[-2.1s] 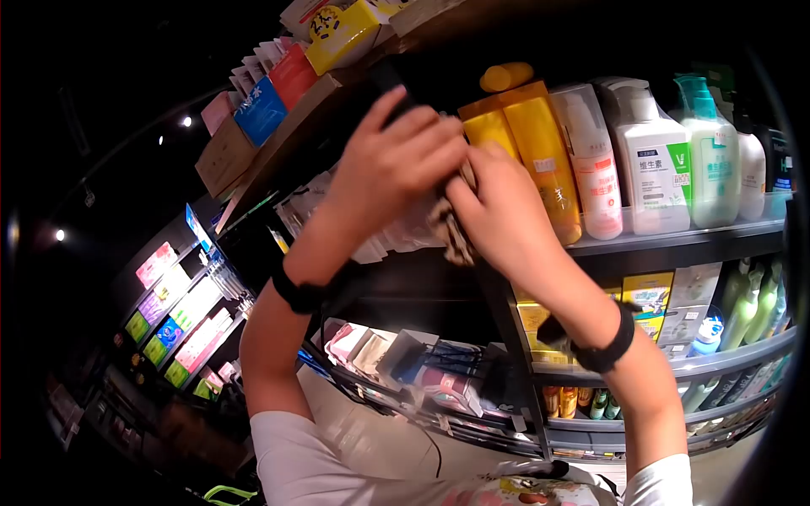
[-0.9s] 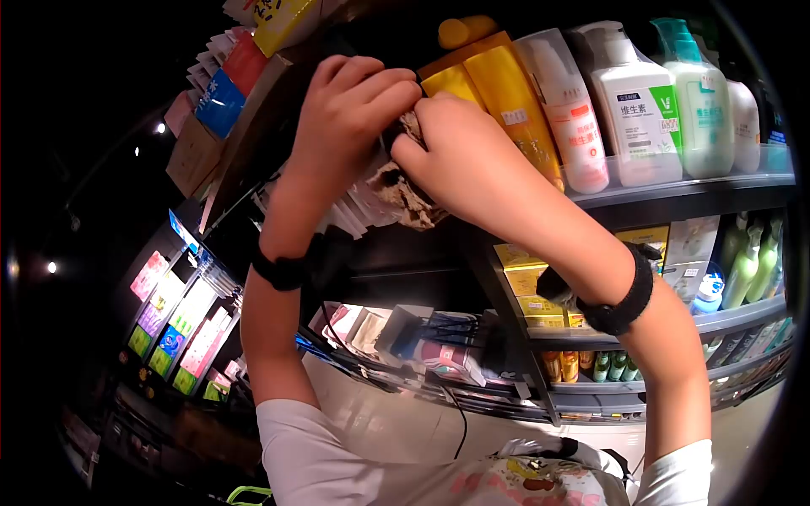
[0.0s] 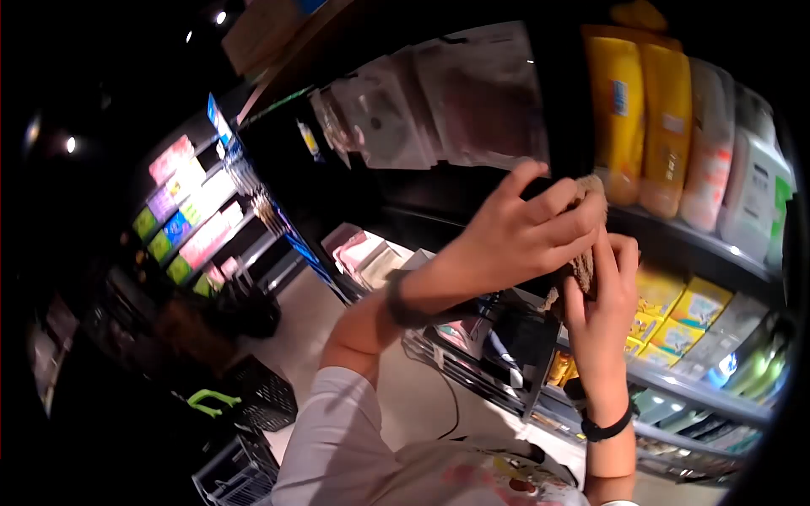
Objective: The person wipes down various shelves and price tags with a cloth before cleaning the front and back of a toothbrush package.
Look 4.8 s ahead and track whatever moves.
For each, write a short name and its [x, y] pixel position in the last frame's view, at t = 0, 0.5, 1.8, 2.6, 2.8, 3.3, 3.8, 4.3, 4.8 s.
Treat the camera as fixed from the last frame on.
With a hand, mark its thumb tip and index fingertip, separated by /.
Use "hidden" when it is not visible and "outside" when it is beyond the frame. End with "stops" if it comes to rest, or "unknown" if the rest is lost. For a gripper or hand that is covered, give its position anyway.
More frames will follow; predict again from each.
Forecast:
tan cleaning cloth: [583, 240] [542, 319] [328, 332] [291, 277] [287, 263] [252, 174] [247, 152] [252, 159] [265, 175]
left hand: [569, 226]/[589, 213] [526, 317]/[530, 301] [322, 332]/[326, 327] [276, 275]/[277, 273] [278, 265]/[279, 260] [249, 180]/[247, 173] [251, 162]/[247, 154] [254, 167]/[250, 160] [269, 186]/[265, 178]
right hand: [576, 275]/[596, 206] [542, 335]/[545, 302] [327, 343]/[335, 328] [302, 265]/[306, 252] [299, 257]/[298, 251] [258, 171]/[255, 165] [250, 154]/[249, 145] [255, 161]/[256, 153] [265, 177]/[267, 171]

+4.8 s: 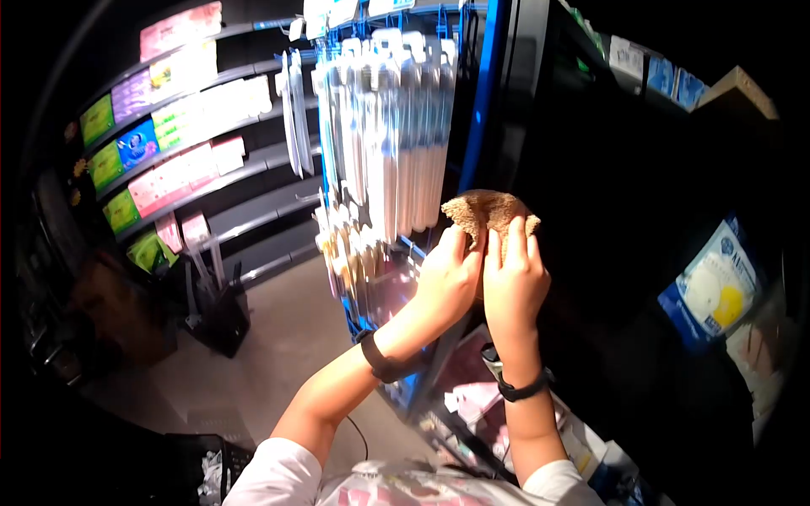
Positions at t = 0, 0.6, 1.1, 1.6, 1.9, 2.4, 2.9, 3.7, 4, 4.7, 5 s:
tan cleaning cloth: [487, 213] [477, 245] [467, 268] [447, 318] [457, 305] [458, 320] [443, 307] [459, 338] [466, 331] [448, 343] [436, 364]
left hand: [477, 255]/[480, 221] [473, 276]/[478, 243] [460, 291]/[464, 265] [455, 333]/[451, 312] [459, 329]/[455, 298] [453, 346]/[456, 316] [435, 332]/[436, 299] [456, 365]/[454, 353] [454, 355]/[462, 330] [441, 354]/[452, 334] [427, 384]/[439, 358]
right hand: [495, 227]/[515, 212] [488, 259]/[501, 251] [477, 274]/[495, 268] [453, 319]/[472, 311] [461, 310]/[480, 300] [468, 326]/[481, 315] [452, 320]/[459, 303] [470, 333]/[470, 327] [484, 321]/[483, 303] [464, 334]/[464, 318] [449, 362]/[446, 354]

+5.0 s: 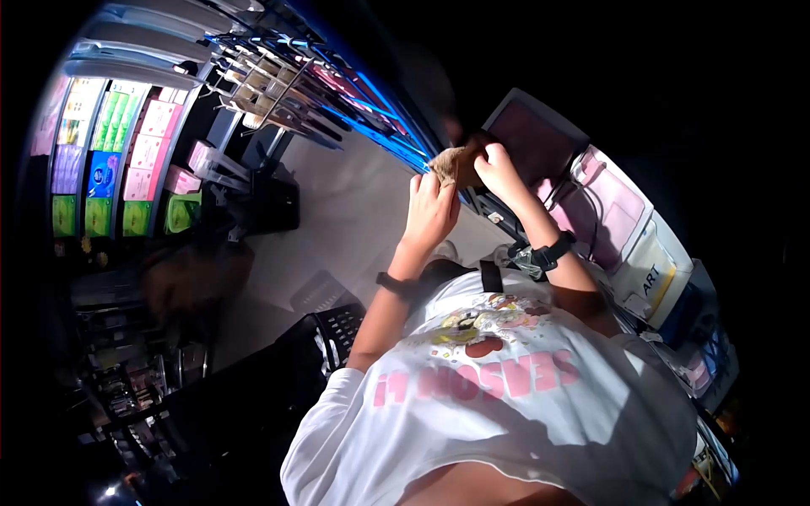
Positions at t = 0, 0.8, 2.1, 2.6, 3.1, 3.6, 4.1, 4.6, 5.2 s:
tan cleaning cloth: [457, 164] [454, 167] [403, 143] [371, 162] [348, 96] [345, 95] [347, 117] [330, 118] [364, 176]
left hand: [452, 195]/[453, 158] [475, 192]/[442, 152] [426, 175]/[420, 151] [370, 179]/[359, 137] [359, 127]/[346, 82] [326, 70]/[348, 51] [343, 112]/[345, 95] [321, 54]/[341, 47] [350, 155]/[357, 128]
right hand: [475, 155]/[470, 144] [469, 154]/[472, 142] [415, 160]/[392, 148] [388, 163]/[375, 150] [365, 118]/[353, 90] [347, 103]/[336, 75] [364, 118]/[343, 88] [341, 99]/[315, 40] [386, 169]/[399, 145]

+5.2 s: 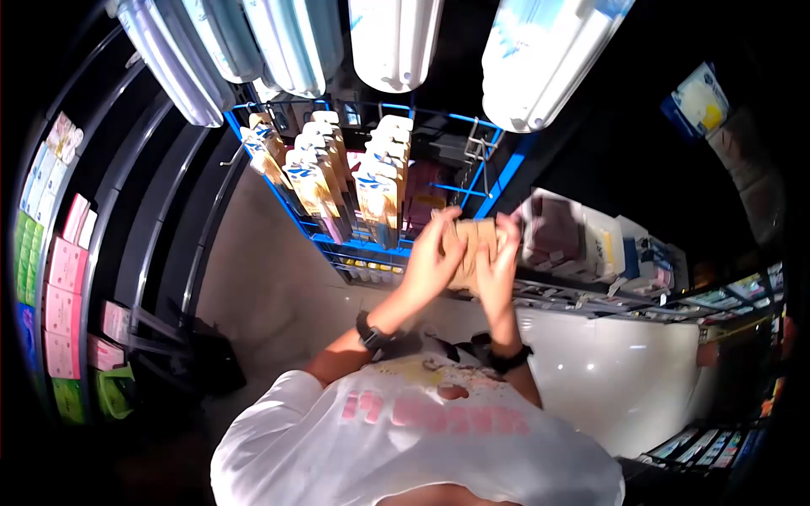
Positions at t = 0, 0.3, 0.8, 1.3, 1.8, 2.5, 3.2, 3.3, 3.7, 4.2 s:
tan cleaning cloth: [473, 249] [443, 241] [436, 287] [445, 264] [405, 289] [408, 292] [357, 263] [348, 255] [322, 229] [322, 241]
blue toothbrush package: [378, 206] [378, 206] [378, 206] [385, 222] [376, 233] [355, 241] [330, 218] stops
pink toothbrush package: [314, 197] [314, 197] [314, 197] [314, 197] [314, 197] [314, 197] [325, 210] [323, 212] [313, 187] [323, 181]
left hand: [458, 234]/[461, 208] [434, 271]/[455, 249] [392, 251]/[347, 204] [386, 259]/[385, 256] [377, 267]/[369, 278] [376, 265]/[363, 273] [347, 251]/[348, 238] [347, 256]/[350, 243] [345, 269]/[351, 265] [357, 276]/[363, 251]
right hand: [483, 239]/[499, 214] [452, 250]/[455, 232] [455, 262]/[448, 252] [452, 257]/[462, 235] [391, 279]/[389, 265] [397, 281]/[398, 265] [361, 272]/[357, 242] [348, 261]/[340, 227] [332, 243]/[317, 226] [342, 268]/[321, 238]

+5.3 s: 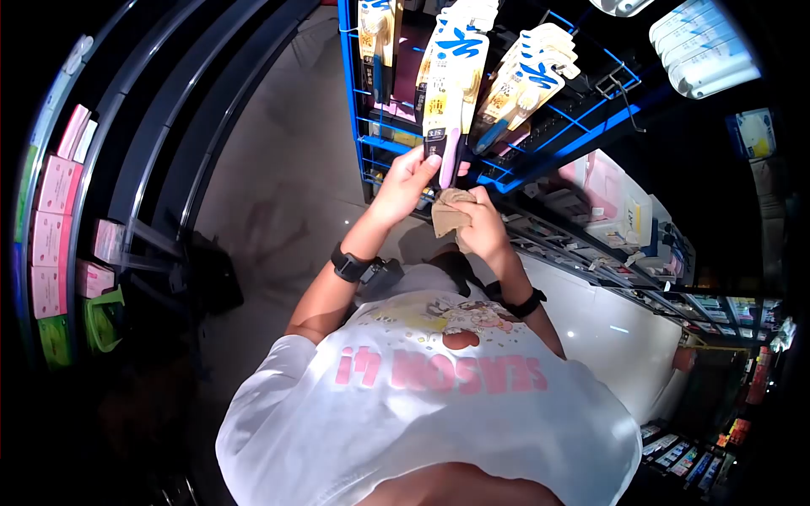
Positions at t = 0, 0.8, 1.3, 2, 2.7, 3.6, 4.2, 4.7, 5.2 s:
tan cleaning cloth: [453, 213] [439, 212] [375, 210] [161, 172] [137, 91] [136, 68] [153, 43] [138, 64] [139, 57]
left hand: [439, 151]/[454, 144] [430, 166]/[435, 156] [371, 201]/[372, 194] [151, 185]/[156, 173] [131, 102]/[132, 97] [131, 74]/[127, 72] [157, 49]/[148, 49] [133, 68]/[130, 71] [136, 65]/[133, 66]
right hand: [465, 220]/[450, 196] [452, 213]/[432, 188] [383, 230]/[363, 192] [166, 151]/[160, 153] [146, 79]/[140, 80] [137, 77]/[134, 77] [157, 46]/[151, 50] [137, 73]/[136, 77] [139, 63]/[136, 65]

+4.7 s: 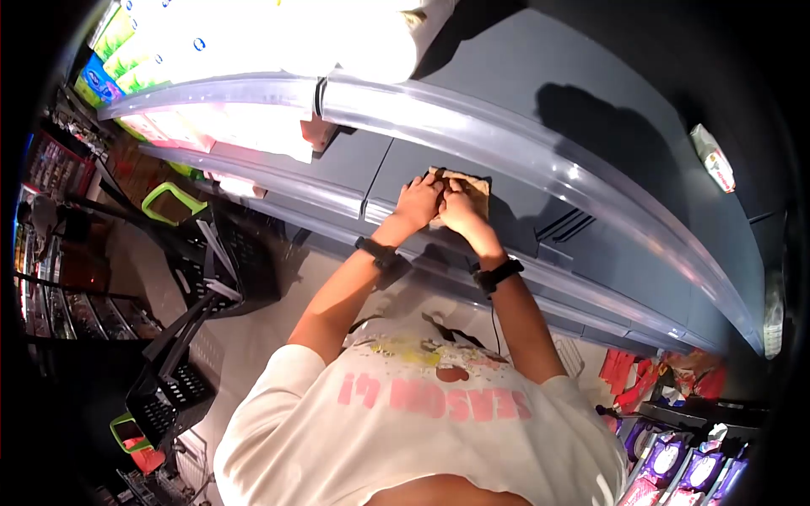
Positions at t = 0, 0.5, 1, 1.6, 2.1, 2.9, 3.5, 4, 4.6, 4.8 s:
tan cleaning cloth: [462, 194] [467, 204] [404, 178] [394, 142] [384, 167] [367, 163] [369, 140] [464, 182] [564, 237] [549, 231]
left hand: [440, 200]/[441, 185] [445, 207]/[448, 195] [384, 199]/[387, 171] [397, 144]/[387, 135] [396, 171]/[378, 165] [381, 175]/[362, 171] [375, 156]/[359, 142] [475, 203]/[461, 174] [574, 257]/[560, 230] [558, 242]/[539, 221]
right hand: [441, 200]/[443, 189] [450, 211]/[451, 201] [395, 200]/[394, 180] [394, 147]/[392, 143] [391, 189]/[381, 165] [382, 186]/[369, 169] [364, 157]/[360, 140] [449, 200]/[459, 175] [544, 249]/[553, 228] [532, 243]/[540, 220]

